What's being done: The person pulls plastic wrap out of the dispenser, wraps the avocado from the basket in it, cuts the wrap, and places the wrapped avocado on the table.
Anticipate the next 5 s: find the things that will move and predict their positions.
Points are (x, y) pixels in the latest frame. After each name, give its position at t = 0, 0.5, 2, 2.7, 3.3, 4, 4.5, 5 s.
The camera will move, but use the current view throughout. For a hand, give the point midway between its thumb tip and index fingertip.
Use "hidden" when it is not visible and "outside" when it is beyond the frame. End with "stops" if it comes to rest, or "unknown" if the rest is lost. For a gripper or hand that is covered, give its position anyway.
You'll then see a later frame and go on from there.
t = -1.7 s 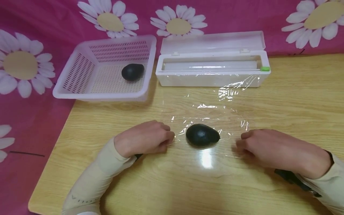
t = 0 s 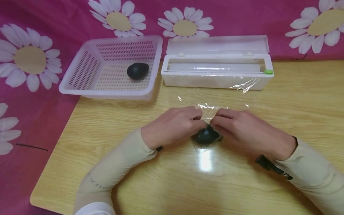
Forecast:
dark avocado: (207, 135) (206, 133) (203, 129) (203, 126) (205, 123) (204, 124) (204, 121) (205, 119)
clear plastic wrap sheet: (211, 109) (210, 108) (210, 106) (209, 105) (210, 105) (210, 104) stops
left hand: (200, 125) (206, 126) (205, 119) (207, 129) (205, 120) (202, 114) (202, 110) (196, 114)
right hand: (214, 128) (213, 124) (201, 135) (206, 127) (209, 131) (207, 128) (209, 121) (210, 120)

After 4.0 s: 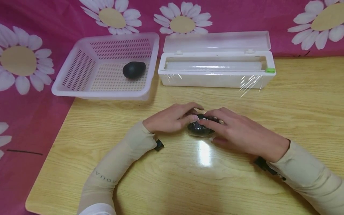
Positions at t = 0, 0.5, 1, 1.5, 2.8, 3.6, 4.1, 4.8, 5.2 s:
dark avocado: (203, 125) (204, 122) (205, 120) (205, 119) (207, 117) (205, 114) (206, 111) (207, 109) (208, 109)
clear plastic wrap sheet: (210, 104) (209, 103) (209, 102) (208, 102) (213, 99) (211, 100) (215, 99) stops
left hand: (201, 114) (202, 110) (194, 115) (186, 113) (207, 112) (207, 114) (207, 113) (208, 106) (209, 109)
right hand: (206, 129) (208, 122) (209, 121) (209, 119) (210, 117) (229, 118) (237, 113) (233, 104) (225, 101)

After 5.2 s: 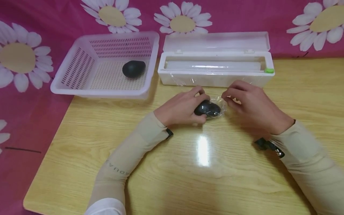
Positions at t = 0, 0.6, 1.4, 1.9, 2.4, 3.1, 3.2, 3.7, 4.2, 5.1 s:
dark avocado: (207, 108) (207, 107) (207, 101) (207, 97) (207, 95) (207, 97) (207, 97) (209, 99) stops
clear plastic wrap sheet: (212, 97) (210, 94) (209, 91) (209, 89) (209, 88) (211, 89) (210, 89) (222, 91) stops
left hand: (208, 109) (207, 107) (206, 101) (205, 98) (204, 94) (204, 91) (202, 88) (199, 82) (202, 81) (227, 72)
right hand: (224, 100) (217, 102) (212, 103) (215, 101) (214, 98) (230, 87) (237, 81) (259, 68) (260, 75) (260, 72)

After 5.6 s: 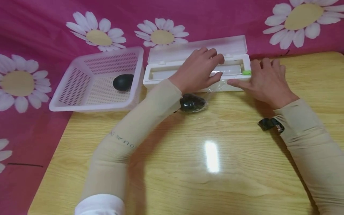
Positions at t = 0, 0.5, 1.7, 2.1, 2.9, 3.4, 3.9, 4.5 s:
left hand: (221, 70) (243, 71) (239, 75) (236, 75) (235, 75) (233, 75) (227, 75) (207, 77)

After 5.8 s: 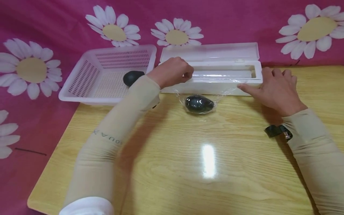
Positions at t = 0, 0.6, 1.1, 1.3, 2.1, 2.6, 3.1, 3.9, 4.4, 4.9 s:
dark avocado: (199, 104) (199, 104) (199, 104) (199, 104) (199, 104) (199, 104) (199, 104) (197, 113) stops
clear plastic wrap sheet: (202, 94) (202, 94) (202, 94) (202, 94) (202, 94) (202, 94) (202, 94) (189, 104) (191, 102) (192, 101)
left hand: (189, 80) (177, 80) (169, 79) (168, 78) (165, 77) (165, 74) (169, 78) (185, 113) (189, 110) (191, 109)
right hand: (251, 83) (250, 83) (251, 83) (251, 84) (250, 83) (250, 83) (250, 83) (247, 100) (219, 109) (210, 111)

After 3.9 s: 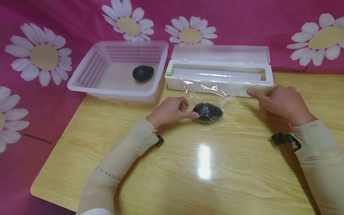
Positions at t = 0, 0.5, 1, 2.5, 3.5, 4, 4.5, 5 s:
dark avocado: (207, 112) (208, 110) (209, 108) (208, 102) (209, 99) (211, 98) (210, 98) (208, 97)
left hand: (194, 111) (198, 108) (200, 108) (206, 103) (204, 102) (201, 105) (199, 108) (203, 102)
right hand: (256, 102) (229, 109) (219, 111) (215, 106) (217, 105) (223, 107) (222, 114) (222, 111)

